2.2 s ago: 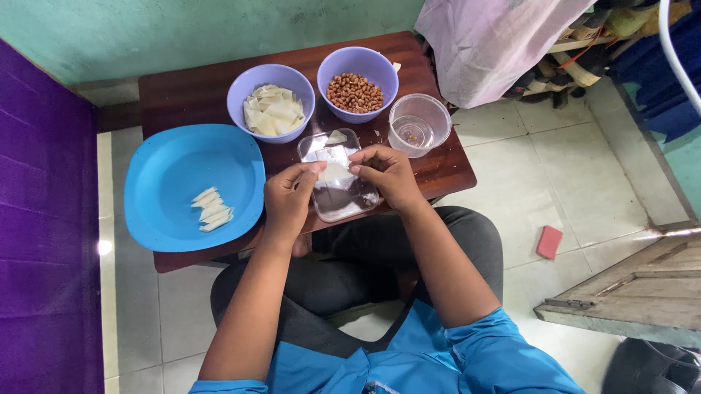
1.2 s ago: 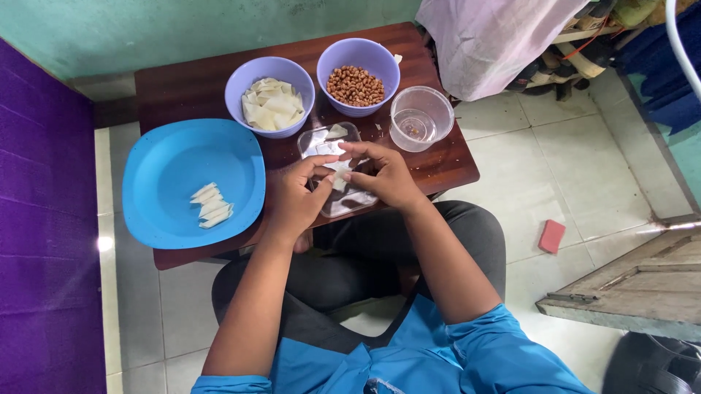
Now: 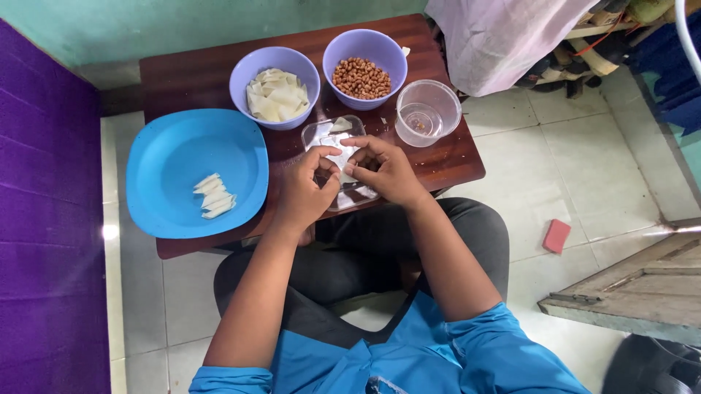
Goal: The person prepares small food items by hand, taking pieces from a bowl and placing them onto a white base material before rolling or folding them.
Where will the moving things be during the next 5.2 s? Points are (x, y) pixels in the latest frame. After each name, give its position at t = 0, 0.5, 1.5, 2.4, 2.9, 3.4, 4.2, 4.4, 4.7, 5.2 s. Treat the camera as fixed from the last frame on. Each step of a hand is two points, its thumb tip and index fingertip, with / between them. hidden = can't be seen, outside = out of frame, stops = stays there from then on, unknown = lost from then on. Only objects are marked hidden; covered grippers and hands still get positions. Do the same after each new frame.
left hand: (335, 179)/(341, 156) (336, 179)/(340, 154) (335, 177)/(329, 159) (331, 172)/(323, 152) (331, 172)/(326, 152) (332, 172)/(324, 155) (315, 164)/(321, 155) (323, 161)/(319, 150) (335, 167)/(326, 146) (341, 169)/(333, 157)

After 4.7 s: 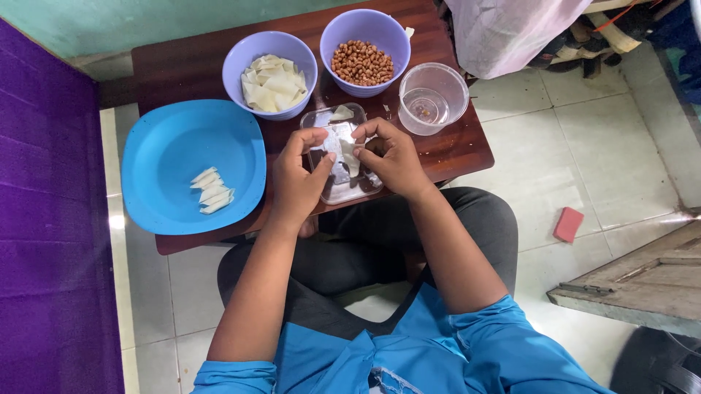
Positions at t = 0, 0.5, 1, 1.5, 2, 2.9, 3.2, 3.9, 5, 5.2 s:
left hand: (334, 157)/(325, 135) (340, 159)/(333, 147) (344, 161)/(342, 143) (346, 158)/(342, 138) (343, 154)/(344, 150) (347, 158)/(342, 138) (348, 157)/(344, 135) (346, 162)/(348, 139) (348, 163)/(352, 133) (348, 165)/(352, 133)
right hand: (355, 151)/(353, 134) (353, 154)/(353, 136) (358, 155)/(354, 134) (362, 156)/(358, 131) (363, 156)/(360, 145) (365, 163)/(358, 134) stops

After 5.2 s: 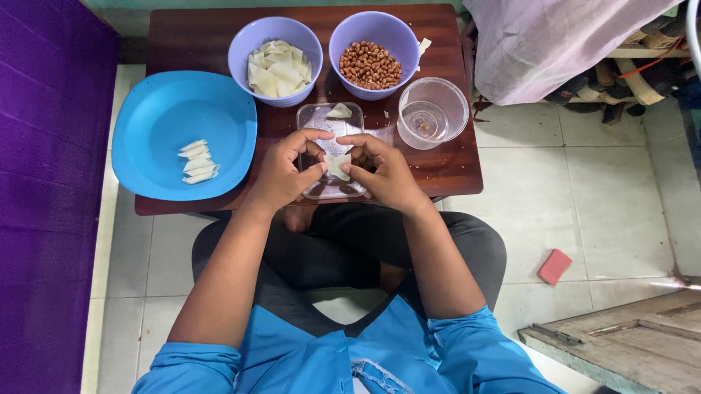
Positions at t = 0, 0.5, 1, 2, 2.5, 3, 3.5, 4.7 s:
left hand: (325, 171)/(334, 139) (321, 168)/(331, 139) (324, 169)/(333, 141) (326, 171)/(335, 141) (325, 170)/(333, 153) stops

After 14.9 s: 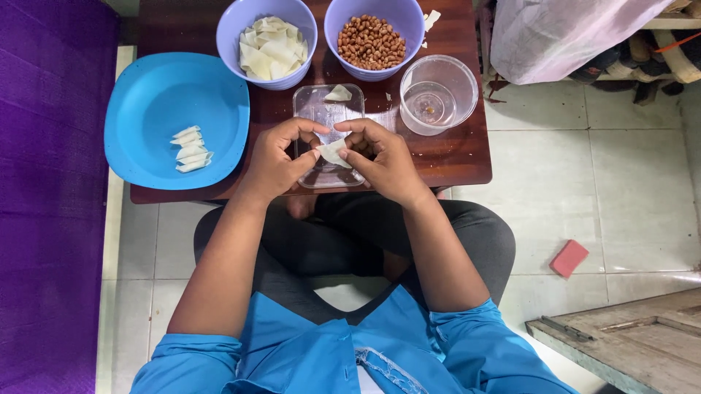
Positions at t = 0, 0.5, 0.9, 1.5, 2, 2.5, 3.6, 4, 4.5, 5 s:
left hand: (319, 157)/(329, 134) (319, 156)/(327, 140) (318, 158)/(327, 138) (319, 154)/(327, 137) (317, 155)/(318, 145) (317, 155)/(319, 145) (318, 156)/(321, 139) (319, 155)/(324, 136) (329, 157)/(331, 138) (327, 159)/(329, 142)

